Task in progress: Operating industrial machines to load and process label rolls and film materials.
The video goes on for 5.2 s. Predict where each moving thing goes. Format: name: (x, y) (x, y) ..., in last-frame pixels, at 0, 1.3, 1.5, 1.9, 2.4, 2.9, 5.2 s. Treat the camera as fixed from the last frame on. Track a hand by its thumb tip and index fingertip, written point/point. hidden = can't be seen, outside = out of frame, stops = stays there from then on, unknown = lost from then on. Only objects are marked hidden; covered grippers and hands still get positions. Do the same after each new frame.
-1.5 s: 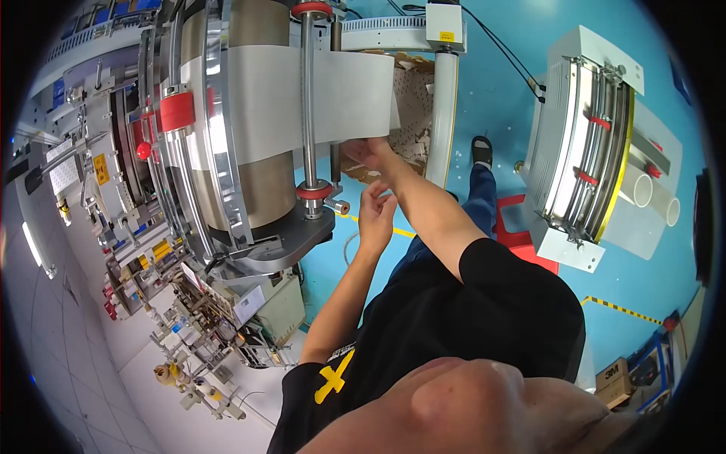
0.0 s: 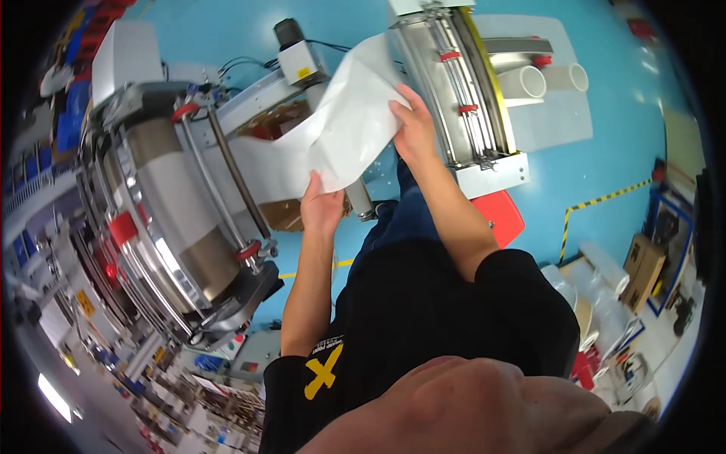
glossy white film strip: (340, 131) (346, 121) (350, 121) (356, 118) stops
left hand: (312, 170)/(321, 163) (275, 120)/(274, 126) (283, 116)/(278, 122) (299, 107)/(292, 110) (291, 107)/(286, 112) (292, 103)/(287, 108) (394, 153)/(383, 150)
right hand: (397, 106)/(397, 89) (364, 161)/(367, 133) (368, 157)/(377, 126) (378, 155)/(384, 128) (368, 158)/(372, 130) (371, 155)/(376, 127) (527, 87)/(525, 81)

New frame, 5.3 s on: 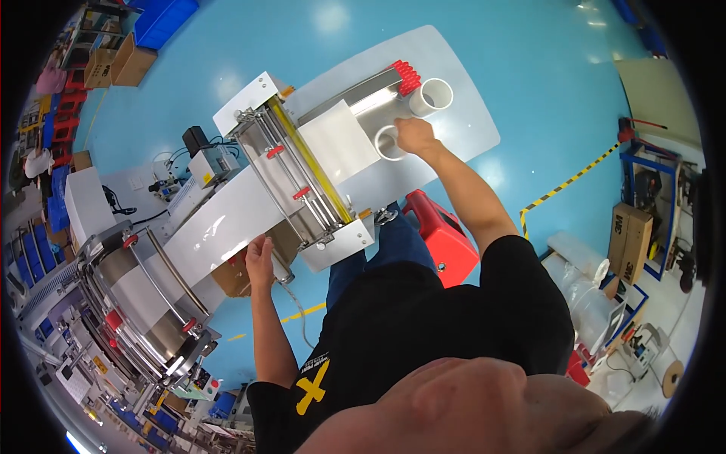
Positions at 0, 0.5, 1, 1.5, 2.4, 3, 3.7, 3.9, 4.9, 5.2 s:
white tube core: (391, 142) (417, 181) stops
white tube core: (431, 98) (431, 98) (437, 97) (387, 34) (352, 59) stops
steel guide tray with red end: (374, 98) (374, 98) (374, 98) (374, 98) (381, 117) (375, 109) stops
left hand: (268, 240)/(265, 237) (280, 234)/(277, 230) (285, 245)/(282, 242) (289, 261)/(287, 257) (292, 281)/(288, 279) (295, 265)/(290, 262) (299, 280)/(295, 278) (299, 276)/(295, 274) (302, 214)/(299, 208) (293, 232)/(290, 228)
right hand: (404, 134)/(401, 129) (428, 173)/(421, 167) (448, 98)/(456, 95) (410, 20)/(410, 13) (413, 93)/(410, 68) (386, 84)/(370, 67) (385, 96)/(372, 77) (383, 94)/(369, 77) (363, 95)/(340, 84) (365, 98)/(342, 88)

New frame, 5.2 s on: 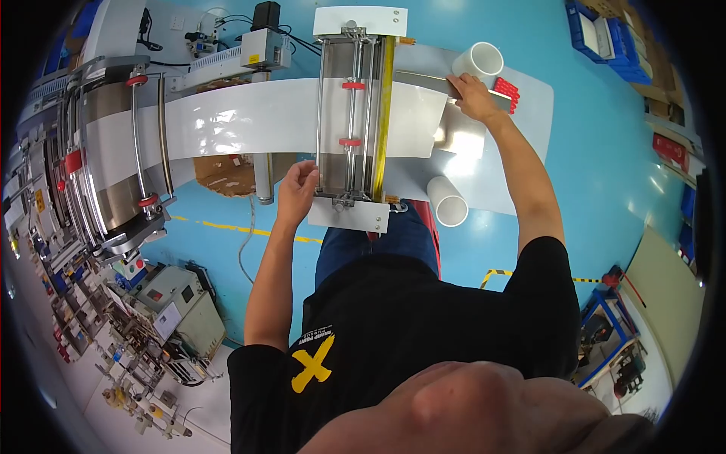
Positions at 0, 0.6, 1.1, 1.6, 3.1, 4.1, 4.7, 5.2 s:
left hand: (315, 171)/(313, 164) (337, 140)/(333, 134) (329, 132)/(326, 125) (231, 177)/(233, 168) (145, 262)/(137, 262) (138, 260)/(124, 257) (139, 257)/(124, 256) (139, 254)/(127, 253)
right hand: (460, 99)/(449, 76) (460, 90)/(451, 67) (349, 142)/(353, 141) (368, 129)/(371, 125) (315, 188)/(316, 185) (324, 184)/(325, 183) (324, 181)/(326, 180) (314, 178)/(321, 174)

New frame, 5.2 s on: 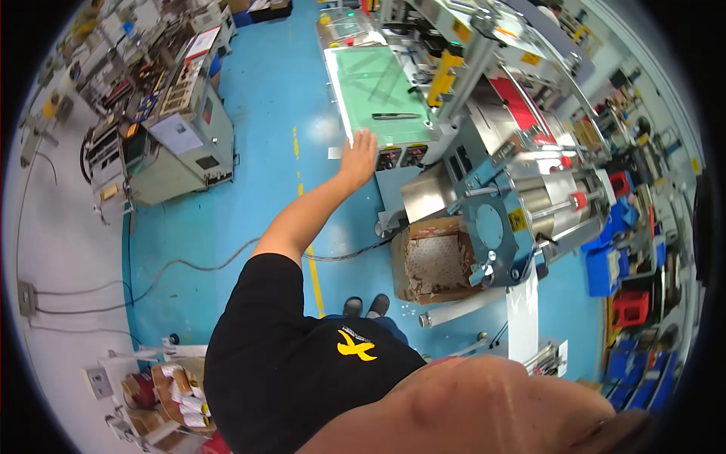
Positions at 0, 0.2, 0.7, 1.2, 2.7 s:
left hand: (362, 158)/(365, 135) (371, 158)/(375, 137) (302, 204)/(304, 193) (252, 117)/(254, 116) (250, 21)/(249, 24)
right hand: (460, 355)/(461, 356) (427, 317)/(427, 324) (382, 270)/(382, 273) (354, 252)/(353, 256) (310, 21)/(312, 23)

